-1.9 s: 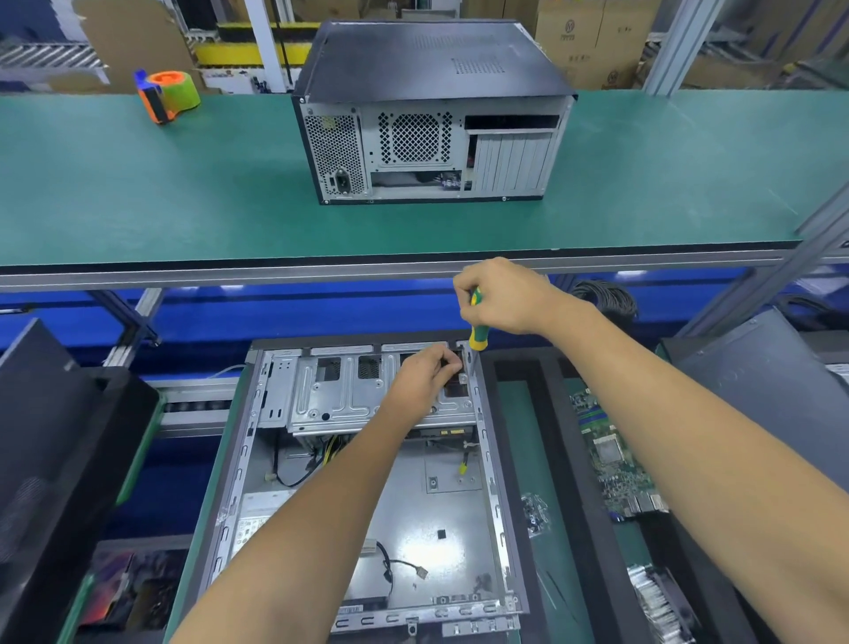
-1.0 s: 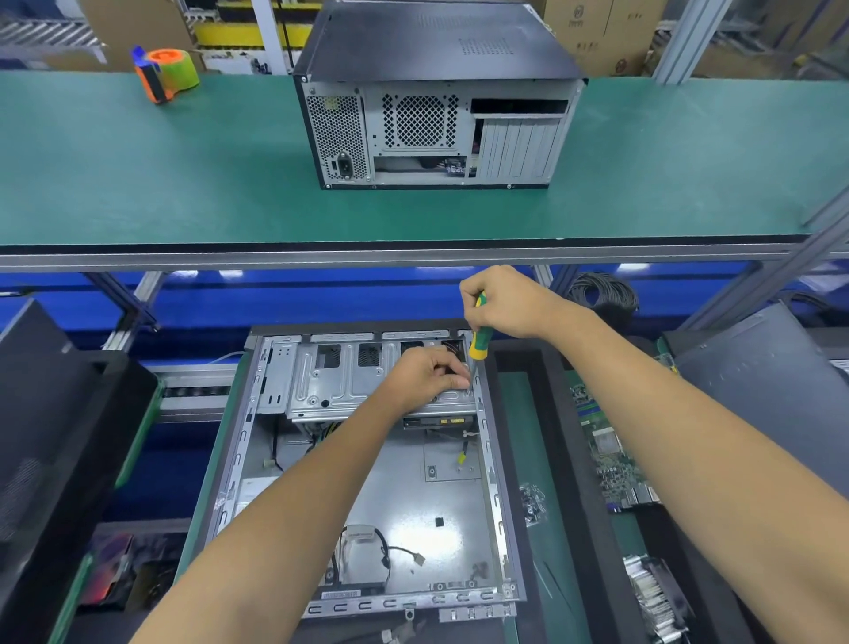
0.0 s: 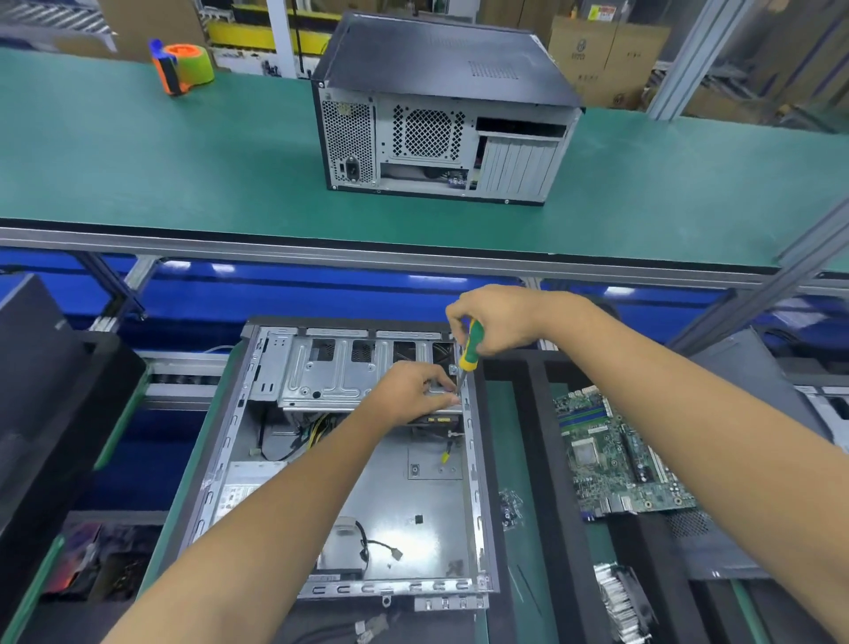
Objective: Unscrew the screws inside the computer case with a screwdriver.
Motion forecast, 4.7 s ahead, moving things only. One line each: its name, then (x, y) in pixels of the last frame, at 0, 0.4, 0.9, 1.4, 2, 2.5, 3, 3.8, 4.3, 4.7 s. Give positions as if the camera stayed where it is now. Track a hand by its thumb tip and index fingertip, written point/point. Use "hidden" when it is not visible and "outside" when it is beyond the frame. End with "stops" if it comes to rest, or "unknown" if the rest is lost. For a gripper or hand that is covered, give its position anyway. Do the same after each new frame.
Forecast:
green and yellow screwdriver: (471, 351) (470, 352) (460, 359) (469, 356) (463, 356) (462, 356) (463, 357) (459, 356) (452, 360) (449, 362)
left hand: (458, 397)/(449, 390) (462, 398)/(451, 388) (448, 394)/(446, 383) (453, 370)/(450, 369) (448, 365)/(446, 359) (446, 351)/(440, 352) (455, 398)/(450, 386) stops
right hand: (478, 347)/(467, 341) (457, 327)/(476, 328) (479, 354)/(458, 360) (489, 358)/(468, 355) (478, 356)/(459, 351) (479, 355)/(459, 352) (461, 328)/(471, 331) (451, 338)/(453, 330) (442, 325)/(460, 332) (453, 357)/(447, 352)

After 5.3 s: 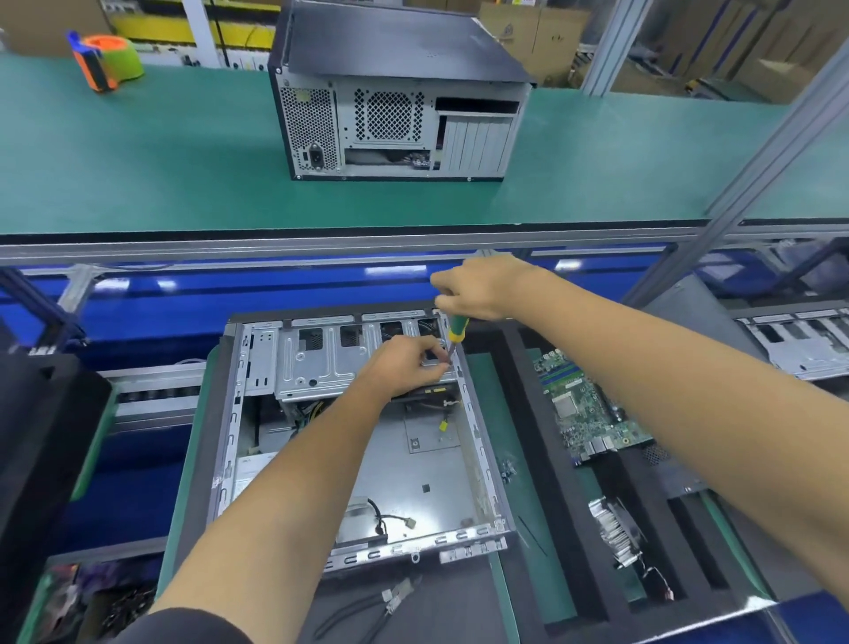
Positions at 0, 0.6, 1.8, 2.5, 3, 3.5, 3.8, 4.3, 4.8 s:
green and yellow screwdriver: (458, 327) (463, 328) (460, 327) (465, 327) (464, 329) (460, 325) (463, 321) (475, 315) (516, 365)
left hand: (445, 368)/(445, 366) (440, 366)/(441, 362) (450, 362)/(441, 358) (449, 363)/(442, 359) (448, 362)/(441, 357) (448, 363)/(441, 358) (448, 363)/(441, 357) (430, 351)/(424, 350) (406, 320)/(412, 335)
right hand: (442, 298)/(457, 298) (470, 310)/(458, 313) (471, 323)/(451, 315) (468, 323)/(450, 309) (455, 311)/(464, 298) (452, 315)/(456, 313) (454, 311)/(459, 309) (475, 296)/(480, 300) (541, 362)/(545, 363)

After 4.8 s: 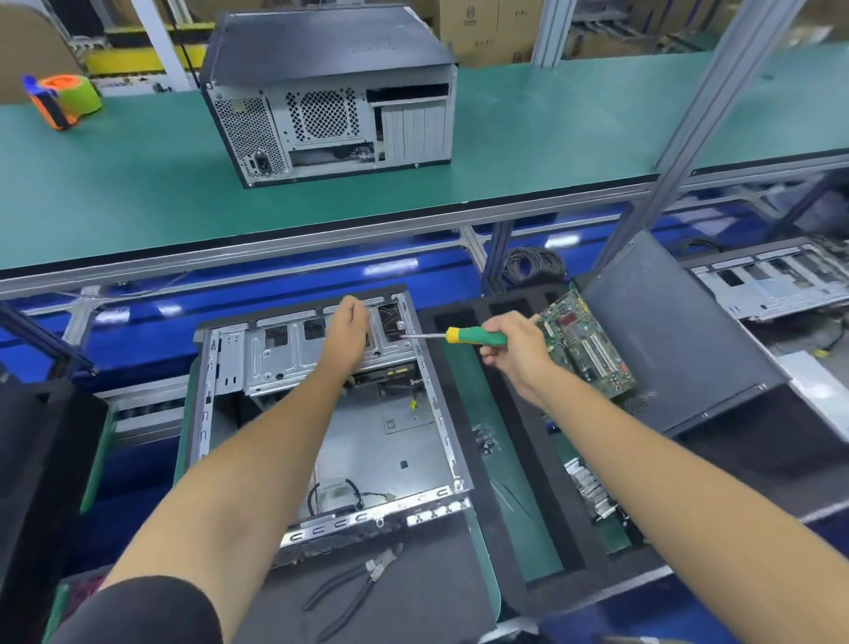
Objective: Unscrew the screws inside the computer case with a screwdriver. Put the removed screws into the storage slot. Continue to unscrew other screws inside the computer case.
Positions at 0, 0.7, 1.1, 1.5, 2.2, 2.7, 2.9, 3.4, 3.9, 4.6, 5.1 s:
green and yellow screwdriver: (464, 336) (527, 384) (554, 410) (553, 423) (564, 422) (541, 391) (519, 355) (440, 331) (431, 333) stops
left hand: (360, 307)/(367, 320) (487, 396)/(499, 387) (509, 444)/(522, 439) (502, 447)/(513, 439) (492, 434)/(499, 431) (486, 402)/(495, 414) (484, 360)/(471, 374) (383, 338)/(377, 329) (396, 324)/(395, 324) stops
right hand: (488, 331)/(490, 330) (537, 395)/(538, 388) (565, 419)/(570, 417) (566, 431)/(573, 427) (578, 430)/(577, 424) (557, 403)/(563, 397) (533, 366)/(542, 361) (456, 346)/(465, 343) (448, 349)/(446, 349) stops

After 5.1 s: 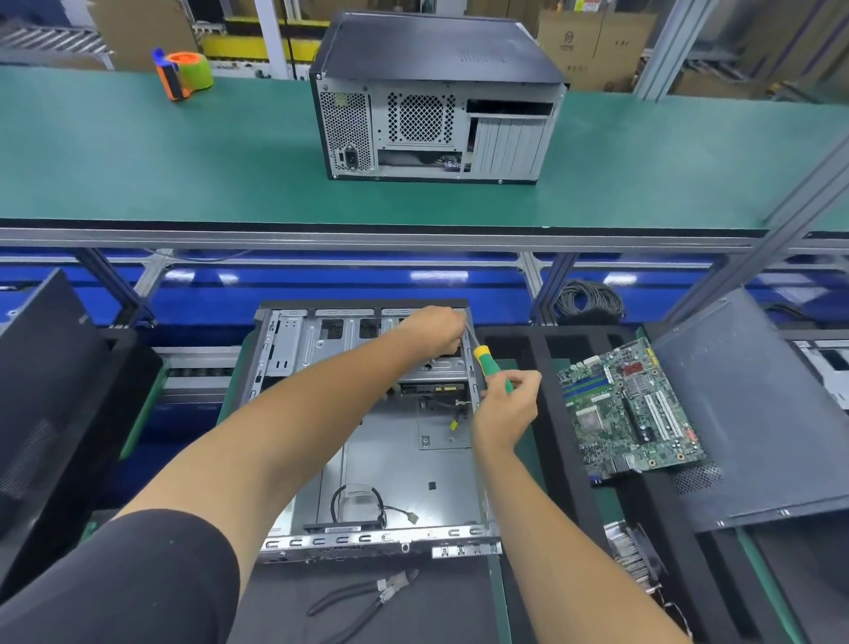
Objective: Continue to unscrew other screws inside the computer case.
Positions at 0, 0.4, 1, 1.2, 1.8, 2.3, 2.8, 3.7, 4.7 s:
green and yellow screwdriver: (487, 361) (484, 364) (480, 291) (467, 278) (456, 282) (455, 282) (458, 290) (482, 309) (479, 301)
left hand: (451, 334)/(448, 336) (448, 340)/(451, 328) (451, 332)/(451, 330) (454, 333)/(452, 332) (456, 333)/(453, 335) (454, 330)/(450, 333) (454, 331)/(450, 333) (451, 400)/(446, 343) (442, 398)/(447, 327)
right hand: (502, 378)/(502, 381) (496, 379)/(498, 377) (488, 272)/(497, 282) (463, 255)/(477, 262) (445, 262)/(461, 264) (444, 261)/(462, 262) (455, 272)/(462, 270) (484, 290)/(496, 289) (482, 309)/(486, 295)

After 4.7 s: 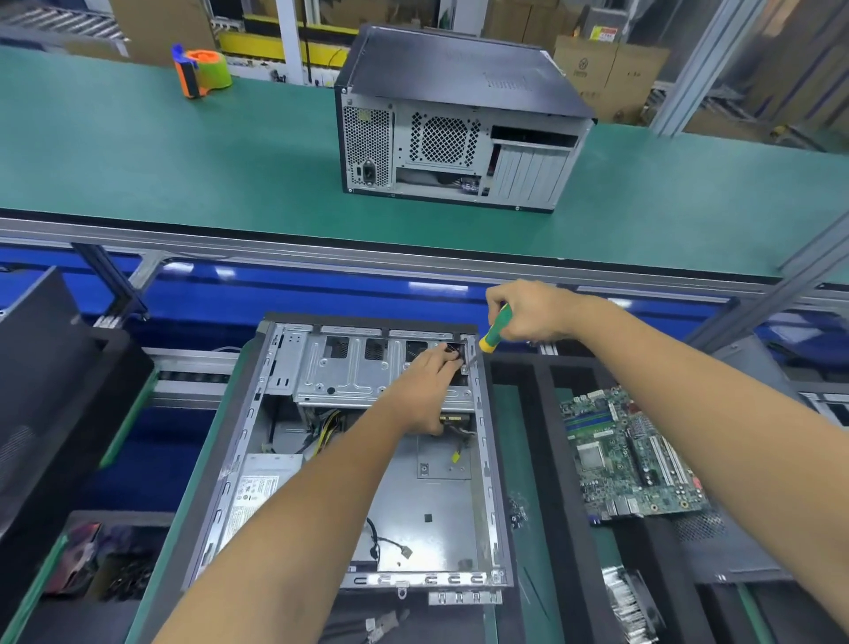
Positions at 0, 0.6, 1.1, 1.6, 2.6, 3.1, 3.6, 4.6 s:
green and yellow screwdriver: (494, 333) (468, 339) (474, 336) (480, 335) (481, 335) (479, 335) (477, 336) (494, 327)
left hand: (446, 428)/(455, 353) (447, 428)/(456, 355) (454, 443)/(456, 355) (468, 437)/(456, 356) (470, 428)/(456, 356) stops
right hand: (496, 342)/(502, 328) (451, 328)/(457, 341) (463, 309)/(474, 320) (479, 340)/(477, 327) (476, 308)/(490, 308) (474, 314)/(482, 313) (484, 321)/(473, 318) (512, 317)/(496, 314)

